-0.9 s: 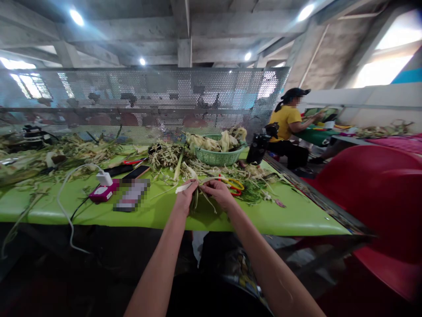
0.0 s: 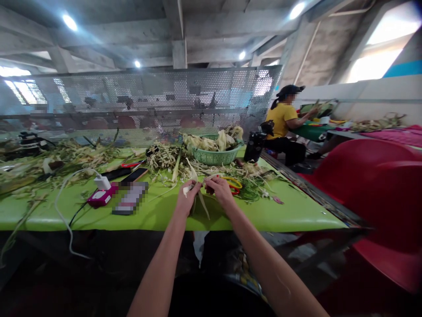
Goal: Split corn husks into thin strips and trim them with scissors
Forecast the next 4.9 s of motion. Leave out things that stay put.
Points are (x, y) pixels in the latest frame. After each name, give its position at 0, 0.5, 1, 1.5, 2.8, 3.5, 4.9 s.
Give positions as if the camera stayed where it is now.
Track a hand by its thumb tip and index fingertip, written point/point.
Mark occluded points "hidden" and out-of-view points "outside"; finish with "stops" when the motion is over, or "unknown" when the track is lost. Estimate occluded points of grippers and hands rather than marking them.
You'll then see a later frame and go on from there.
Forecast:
left hand: (202, 184)/(198, 188) (198, 184)/(195, 186) (201, 186)/(201, 182) (196, 180)/(195, 179) (201, 183)/(200, 183) (196, 182)/(194, 185) (206, 188)/(205, 190)
right hand: (205, 178)/(208, 188) (196, 193)/(195, 189) (202, 184)/(202, 183) (201, 189)/(197, 185) (201, 183)/(202, 187) (200, 184)/(202, 185) (203, 182)/(205, 182)

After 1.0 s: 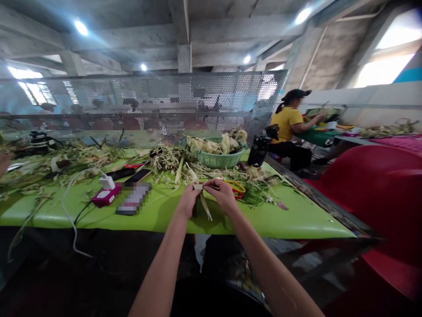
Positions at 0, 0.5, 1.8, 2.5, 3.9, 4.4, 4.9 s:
left hand: (204, 189)/(204, 185) (199, 183)/(198, 182) (204, 186)/(203, 186) (199, 184)/(197, 187) (209, 191)/(208, 193) (210, 191)/(206, 190) (203, 189)/(203, 189)

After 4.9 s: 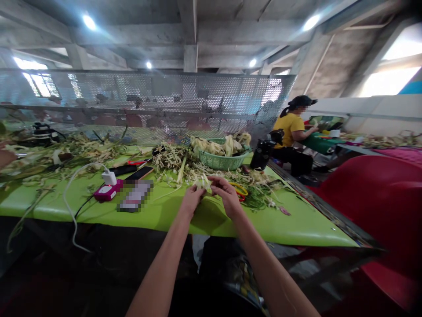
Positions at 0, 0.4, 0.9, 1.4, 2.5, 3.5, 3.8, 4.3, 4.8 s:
left hand: (206, 190)/(206, 190) (210, 190)/(208, 190) (208, 190)/(206, 190) (209, 189)/(207, 188) (212, 190)/(211, 189) (211, 192)/(209, 192) (214, 196)/(212, 196) (212, 191)/(211, 190) (212, 193)/(212, 189)
right hand: (212, 186)/(208, 180) (207, 189)/(207, 187) (215, 184)/(211, 182) (215, 183)/(213, 185) (212, 186)/(214, 191) (210, 188)/(211, 189) (210, 187)/(210, 189) (210, 187)/(210, 187) (208, 189)/(206, 188)

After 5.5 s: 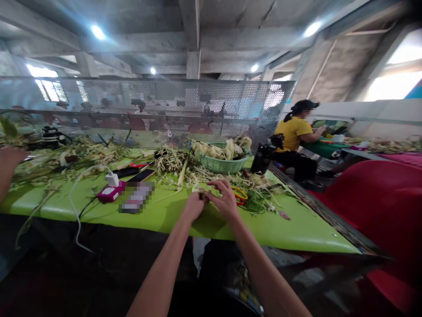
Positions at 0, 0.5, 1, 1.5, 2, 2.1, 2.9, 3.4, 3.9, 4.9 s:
pale green corn husk: (202, 194) (202, 192) (208, 193) (207, 192) (208, 190) (210, 190) (208, 190) (202, 191) (211, 192) (216, 193)
left hand: (211, 198)/(211, 196) (213, 203)/(212, 203) (210, 192)/(211, 191) (209, 189)/(208, 192) (209, 190)/(206, 193) (210, 191)/(206, 194) (208, 188)/(208, 188) (201, 185)/(201, 189) (211, 189)/(209, 197) unknown
right hand: (207, 193)/(207, 186) (205, 191)/(204, 189) (210, 188)/(211, 189) (217, 183)/(215, 183) (217, 184)/(217, 182) (220, 183)/(220, 181) (211, 187)/(209, 185) (211, 187)/(215, 192) (215, 185)/(215, 189) (218, 183)/(216, 184)

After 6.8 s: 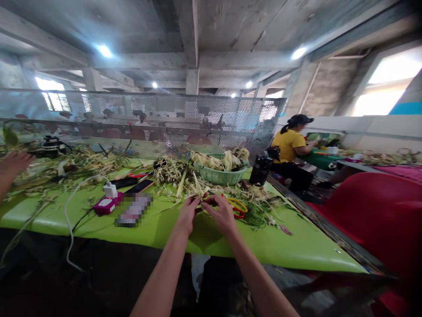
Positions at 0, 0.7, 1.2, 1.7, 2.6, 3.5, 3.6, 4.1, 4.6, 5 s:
pale green corn husk: (200, 200) (199, 200) (202, 204) (207, 204) (211, 203) (207, 204) (210, 205) (203, 201) stops
left hand: (202, 196)/(202, 195) (199, 195)/(198, 197) (202, 197)/(202, 199) (209, 202)/(208, 205) (214, 207)/(212, 212) (215, 209)/(217, 211) (217, 212)/(218, 214) (205, 198)/(203, 198) (200, 197)/(198, 195) (203, 199)/(201, 197)
right hand: (205, 203)/(207, 204) (207, 204)/(206, 207) (209, 200)/(209, 197) (212, 199)/(211, 198) (214, 196)/(214, 199) (210, 201)/(209, 203) (211, 199)/(211, 203) (210, 198)/(209, 197) (209, 199)/(211, 199) (207, 203)/(208, 205)

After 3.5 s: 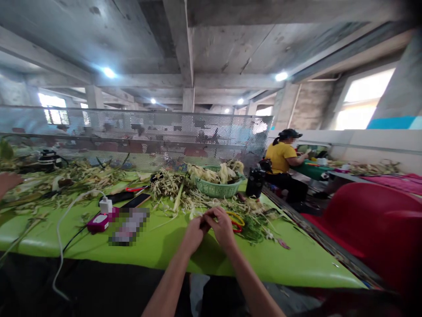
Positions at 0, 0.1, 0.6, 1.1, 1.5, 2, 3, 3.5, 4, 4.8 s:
left hand: (211, 223)/(214, 226) (214, 226)/(215, 229) (201, 212)/(200, 212) (196, 211)/(194, 208) (199, 212)/(197, 210) (200, 213)/(200, 211) (210, 222)/(208, 218) (213, 226)/(211, 223) (199, 213)/(198, 212) (204, 217)/(202, 216)

